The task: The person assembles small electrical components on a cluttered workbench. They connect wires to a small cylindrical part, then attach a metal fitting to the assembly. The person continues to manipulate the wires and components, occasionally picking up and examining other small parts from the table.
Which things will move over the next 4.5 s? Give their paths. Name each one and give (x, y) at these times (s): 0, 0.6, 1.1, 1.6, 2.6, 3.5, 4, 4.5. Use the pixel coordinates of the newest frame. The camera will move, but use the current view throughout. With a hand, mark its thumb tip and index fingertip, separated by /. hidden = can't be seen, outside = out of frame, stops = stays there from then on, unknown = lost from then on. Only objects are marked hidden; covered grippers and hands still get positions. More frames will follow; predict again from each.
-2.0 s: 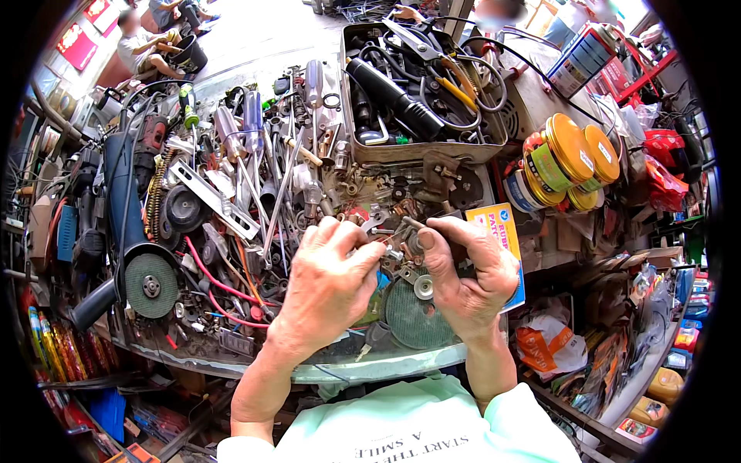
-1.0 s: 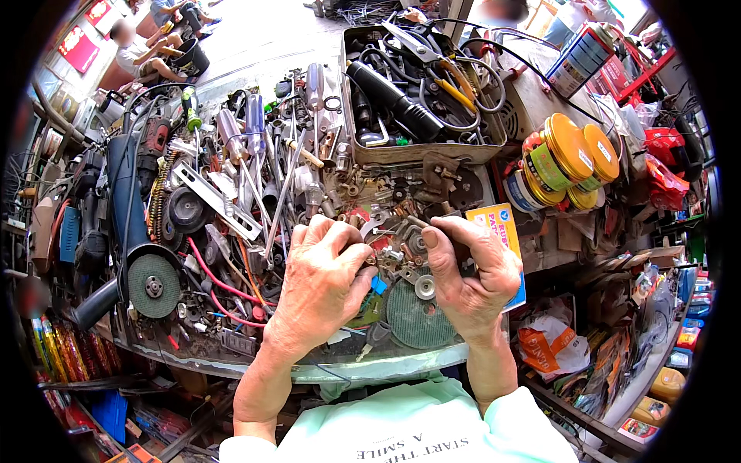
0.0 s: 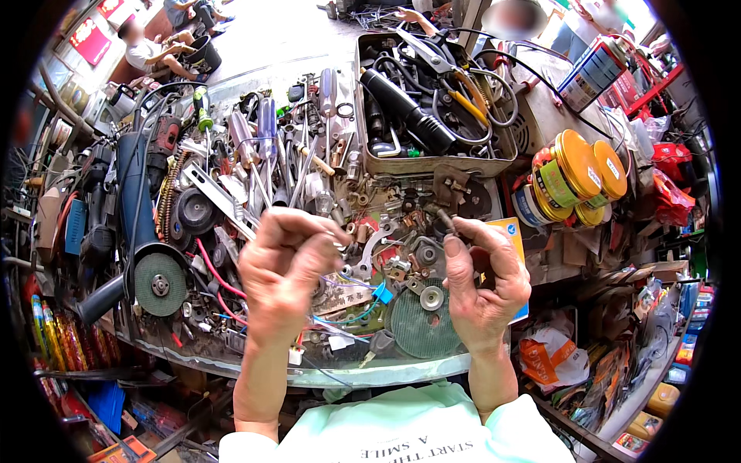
handful of small metal bushings: hidden (274, 239) (271, 248) (269, 258) (280, 254) (274, 250) (271, 247) (303, 263)
left hand: (329, 238)/(321, 227) (253, 205)/(274, 212) (359, 279)/(347, 265) (256, 221)/(275, 262) (257, 230)/(298, 216) unknown
right hand: (446, 245)/(457, 224) (406, 273)/(410, 261) (405, 237)/(409, 215) (351, 153)/(352, 149) (306, 225)/(309, 205) (364, 240)/(375, 229) (364, 231)/(378, 230) (345, 239)/(339, 228)

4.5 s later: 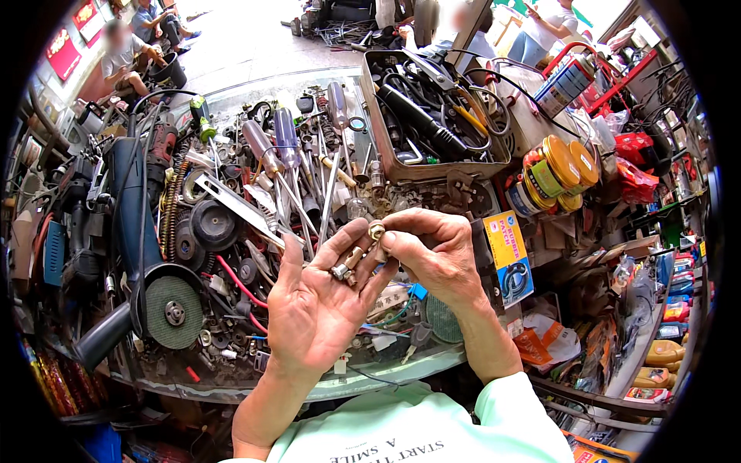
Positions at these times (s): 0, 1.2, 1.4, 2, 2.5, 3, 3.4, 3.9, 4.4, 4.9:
handful of small metal bushings: (347, 266) (323, 271) (334, 276) (314, 284) (299, 290) (304, 283) (307, 293) hidden hidden hidden
short brass sleeve: (376, 230) (335, 240) (348, 248) (306, 256) (313, 255) (309, 263) (316, 268) hidden hidden hidden
silver cylindrical spacer: hidden hidden hidden hidden hidden (374, 241) (390, 228) (413, 210) (371, 251) (356, 271)
left hand: (286, 235)/(363, 224) (314, 238)/(330, 229) (329, 244)/(341, 239) (287, 254)/(310, 236) (293, 254)/(317, 236) (287, 247)/(317, 248) (297, 261)/(318, 253) (363, 294)/(364, 290) (361, 250)/(368, 242) (348, 272)/(350, 260)
right hand: (387, 238)/(376, 230) (450, 210)/(449, 206) (455, 204)/(457, 195) (385, 250)/(383, 238) (383, 252)/(382, 235) (384, 254)/(383, 232) (387, 248)/(387, 233) (417, 209)/(413, 203) (383, 259)/(378, 237) (437, 209)/(439, 194)

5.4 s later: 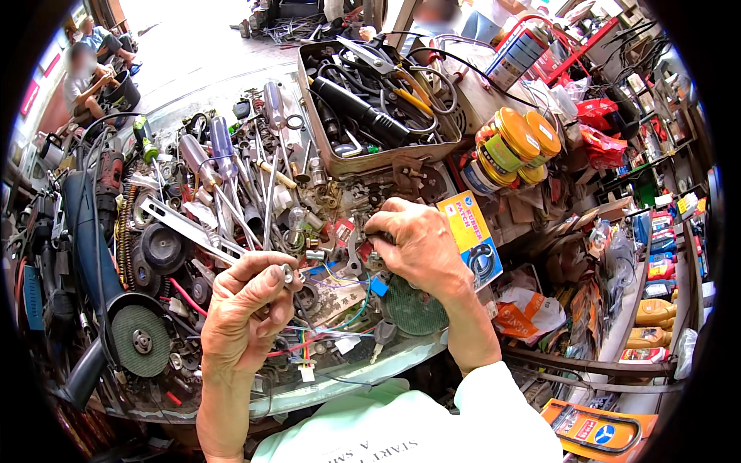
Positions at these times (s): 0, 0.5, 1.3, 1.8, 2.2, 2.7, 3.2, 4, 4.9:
silver cylindrical spacer: (286, 274) (295, 277) (299, 278) (306, 277) (311, 282) (323, 283) (336, 285) (318, 280) (318, 275)
small steel bolt: hidden hidden hidden (348, 245) (324, 279) hidden hidden hidden (330, 271)
left hand: (269, 271)/(285, 259) (277, 272)/(294, 263) (282, 275)/(297, 263) (284, 272)/(309, 257) (291, 275)/(310, 266) (317, 295)/(315, 270) (330, 306)/(321, 272) (316, 293)/(309, 269) (309, 289)/(307, 262)
right hand: (375, 240)/(372, 228) (374, 243)/(367, 227) (400, 224)/(401, 213) (359, 257)/(351, 230) (329, 288)/(323, 264) (326, 284)/(334, 275) (333, 268)/(339, 275) (327, 273)/(333, 262) (336, 278)/(329, 255)

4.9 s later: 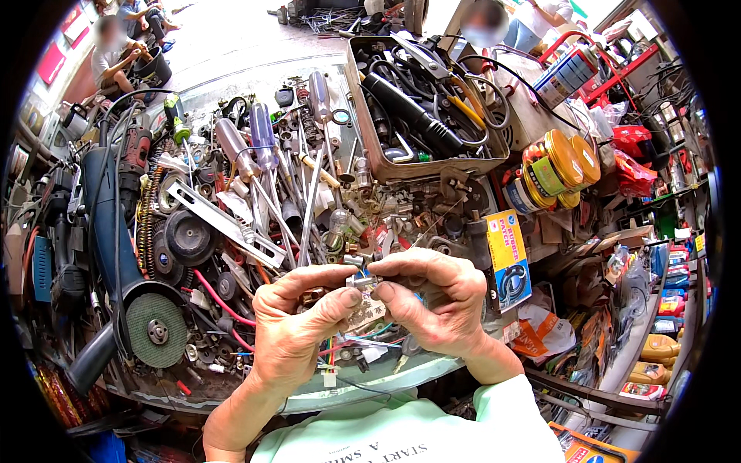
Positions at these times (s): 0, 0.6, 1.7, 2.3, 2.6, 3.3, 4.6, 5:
silver cylindrical spacer: (359, 284) (358, 286) (364, 294) (370, 298) (363, 295) (367, 298) hidden hidden
small steel bolt: (372, 281) (372, 288) (379, 290) hidden hidden (376, 297) (400, 226) (416, 213)
left hand: (349, 299)/(348, 269) (350, 299)/(353, 273) (359, 309)/(360, 282) (367, 310)/(364, 285) (358, 303)/(360, 282) (361, 304)/(361, 287) (369, 250)/(368, 233) (349, 268)/(353, 261)
right hand: (378, 289)/(373, 264) (372, 298)/(383, 280) (371, 298)/(394, 292) (368, 304)/(399, 306) (367, 305)/(390, 302) (372, 290)/(390, 295) (400, 231)/(416, 226) (416, 217)/(427, 215)

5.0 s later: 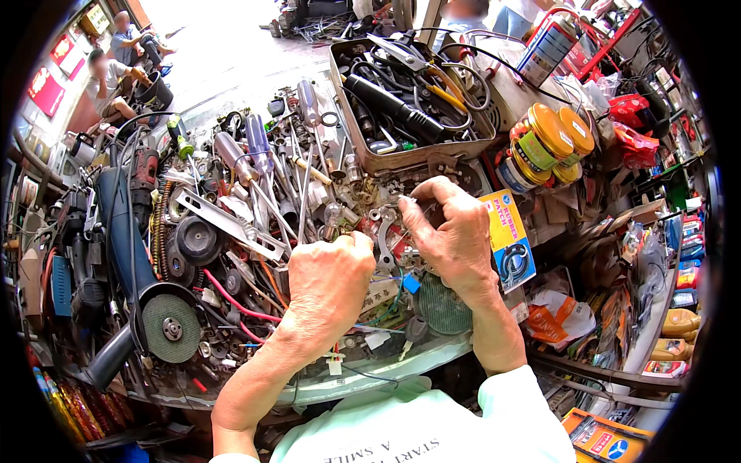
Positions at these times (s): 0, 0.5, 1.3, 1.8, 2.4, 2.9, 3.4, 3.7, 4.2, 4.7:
handful of small metal bushings: hidden (315, 335) (299, 297) (279, 297) (275, 315) (266, 314) (273, 319) (304, 313) (321, 321) (326, 322)
silver cylindrical spacer: hidden (319, 330) (290, 283) hidden hidden hidden hidden hidden hidden hidden
left hand: (349, 259)/(352, 253) (306, 286)/(331, 318) (246, 251)/(311, 231) (264, 252)/(301, 243) (269, 267)/(305, 276) (259, 268)/(296, 274) (265, 274)/(302, 282) (269, 264)/(331, 265) (276, 269)/(357, 268) (305, 279)/(355, 283)
right hand: (406, 205)/(418, 202) (401, 216)/(409, 208) (359, 234)/(368, 220) (435, 216)/(436, 201) (422, 264)/(423, 247) (450, 226)/(453, 219) (427, 253)/(428, 235) (426, 253)/(429, 238) (419, 261)/(427, 253) (389, 192)/(402, 188)

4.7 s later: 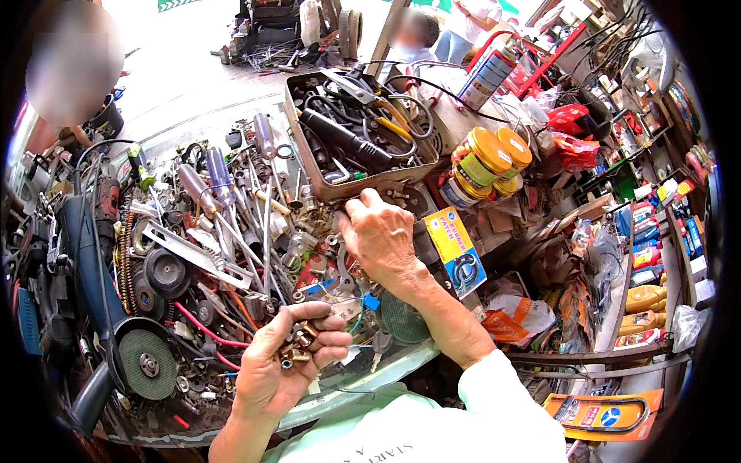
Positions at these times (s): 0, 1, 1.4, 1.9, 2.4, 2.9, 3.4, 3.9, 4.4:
handful of small metal bushings: (298, 344) (298, 340) (293, 352) (297, 345) (291, 361) (296, 359) stops
left hand: (273, 305)/(320, 305) (281, 307)/(324, 304) (277, 309)/(330, 330) (285, 307)/(322, 313) (266, 305)/(306, 312) (278, 310)/(304, 349) (284, 320)/(304, 357) (289, 323)/(309, 351) (289, 322)/(309, 351)
right hand: (341, 219)/(353, 214) (294, 280)/(296, 263) (322, 244)/(321, 234) (292, 201)/(289, 194) (289, 329)/(294, 314) (373, 215)/(370, 206) (343, 242)/(330, 219) (361, 234)/(353, 223) (366, 222)/(364, 215)

